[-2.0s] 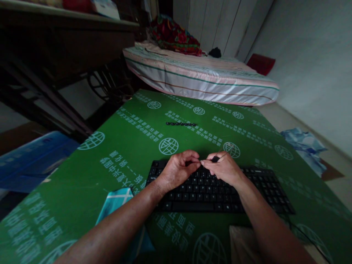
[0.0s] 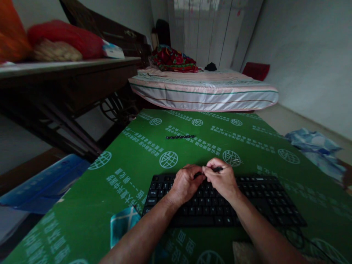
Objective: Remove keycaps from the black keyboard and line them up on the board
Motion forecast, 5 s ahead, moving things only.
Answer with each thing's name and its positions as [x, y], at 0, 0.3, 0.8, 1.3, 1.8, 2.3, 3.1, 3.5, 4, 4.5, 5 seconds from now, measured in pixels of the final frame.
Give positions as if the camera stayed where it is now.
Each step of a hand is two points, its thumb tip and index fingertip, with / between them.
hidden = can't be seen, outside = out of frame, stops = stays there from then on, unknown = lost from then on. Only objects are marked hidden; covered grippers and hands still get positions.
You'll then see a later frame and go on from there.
wire keycap puller with black handle: [217, 169] [219, 170] [223, 165] [213, 176] [215, 153] [203, 137] [201, 135] [201, 135] [201, 135] [204, 133] [232, 150]
black keycap: [199, 175] [198, 173] [197, 167] [197, 167] [201, 151] [196, 136] [194, 136] [194, 136] [194, 136] [197, 136] [197, 136]
left hand: [203, 177]/[206, 177] [203, 176]/[207, 175] [201, 170]/[197, 167] [201, 171]/[197, 169] [202, 173]/[200, 169] [200, 175]/[201, 172] [199, 176]/[201, 173] [199, 176]/[201, 173] [200, 175]/[201, 173] [200, 176]/[202, 175] [201, 174]/[203, 171]
right hand: [204, 168]/[207, 172] [202, 168]/[206, 173] [210, 161]/[204, 154] [200, 174]/[197, 169] [202, 157]/[202, 154] [197, 140]/[197, 138] [196, 140]/[195, 137] [196, 140]/[195, 137] [196, 140]/[195, 137] [196, 134]/[197, 133] [224, 142]/[213, 149]

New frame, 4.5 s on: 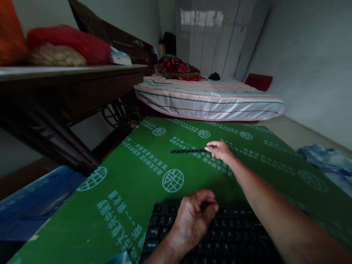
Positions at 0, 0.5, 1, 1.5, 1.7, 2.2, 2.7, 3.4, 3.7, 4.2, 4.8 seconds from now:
wire keycap puller with black handle: [214, 147] [256, 176] [249, 195] [245, 196] [246, 197] [237, 199] [234, 196] [234, 198] [236, 200] [237, 200] [242, 199]
left hand: [216, 207]/[218, 205] [218, 204]/[219, 200] [220, 204]/[220, 199] [220, 204]/[220, 200] [219, 205]/[221, 201] [220, 204]/[221, 200] [217, 204]/[221, 198] [225, 212]/[224, 208] [226, 210]/[226, 212] [228, 212]/[226, 216] [228, 210]/[227, 217]
right hand: [205, 148]/[206, 146] [247, 166]/[229, 170] [228, 198]/[228, 208] [227, 202]/[231, 209] [228, 201]/[230, 209] [223, 201]/[232, 216] [223, 201]/[235, 212] [226, 203]/[226, 206] [229, 204]/[227, 204] [229, 204]/[228, 203] [232, 203]/[232, 202]

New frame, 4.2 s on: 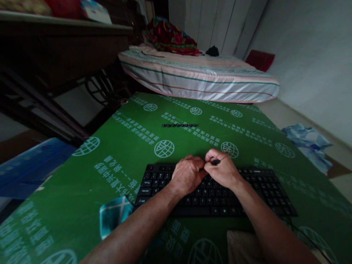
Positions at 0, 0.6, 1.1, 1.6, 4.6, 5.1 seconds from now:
wire keycap puller with black handle: [215, 162] [219, 160] [223, 157] [227, 152] hidden [203, 126]
black keycap: hidden hidden [204, 162] [201, 157] hidden [196, 126]
left hand: [207, 171]/[205, 175] [207, 170]/[206, 175] [204, 165]/[208, 165] [203, 160]/[200, 157] [201, 166]/[202, 165] [201, 166]/[202, 165]
right hand: [208, 165]/[208, 164] [211, 164]/[210, 163] [206, 157]/[208, 164] [213, 148]/[206, 145] unknown

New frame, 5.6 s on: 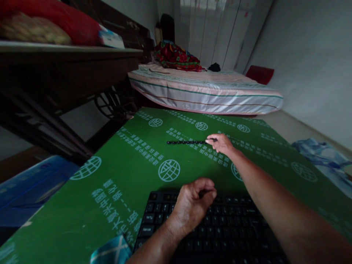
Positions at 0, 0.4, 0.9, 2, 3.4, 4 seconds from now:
wire keycap puller with black handle: [226, 147] [247, 154] [260, 180] [241, 191] [249, 184] [247, 182]
left hand: [214, 194]/[216, 193] [216, 192]/[216, 187] [217, 191]/[217, 186] [218, 192]/[219, 188] [219, 196]/[221, 189] [226, 202]/[227, 195]

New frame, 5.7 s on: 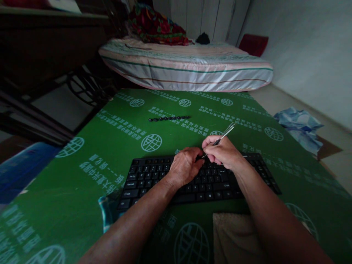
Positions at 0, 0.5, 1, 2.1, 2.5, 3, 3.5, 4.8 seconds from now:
wire keycap puller with black handle: [217, 142] [222, 139] [213, 147] [211, 150] [205, 124] [197, 119] stops
black keycap: [199, 158] [199, 151] [195, 150] [194, 148] [196, 123] [190, 118] stops
left hand: [202, 161]/[203, 158] [200, 155]/[200, 152] [198, 154]/[198, 152] [193, 155]/[195, 151] [193, 156]/[196, 150] stops
right hand: [206, 151]/[203, 150] [205, 139]/[202, 137] [199, 150]/[197, 148] [198, 151]/[196, 151] [198, 126]/[197, 126] [192, 120]/[191, 120] stops

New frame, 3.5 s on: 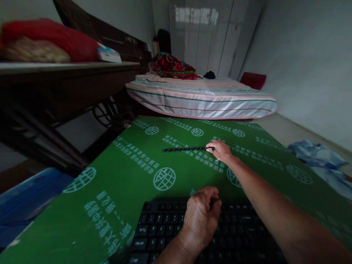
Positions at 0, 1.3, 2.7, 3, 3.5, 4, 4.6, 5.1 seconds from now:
wire keycap puller with black handle: [212, 149] [213, 149] [240, 197] [244, 194] [243, 191] [248, 189] [253, 190] [257, 193]
left hand: [216, 203]/[221, 198] [216, 203]/[221, 197] [217, 199]/[223, 195] [217, 199]/[223, 195] [231, 213]/[232, 212] [232, 208]/[237, 207] [233, 205]/[238, 201] [235, 206]/[234, 199]
right hand: [207, 150]/[206, 149] [207, 150]/[206, 147] [231, 200]/[235, 206] [228, 199]/[235, 205] [235, 199]/[233, 196] [238, 197]/[237, 193] [231, 194]/[236, 197] [234, 194]/[237, 199]

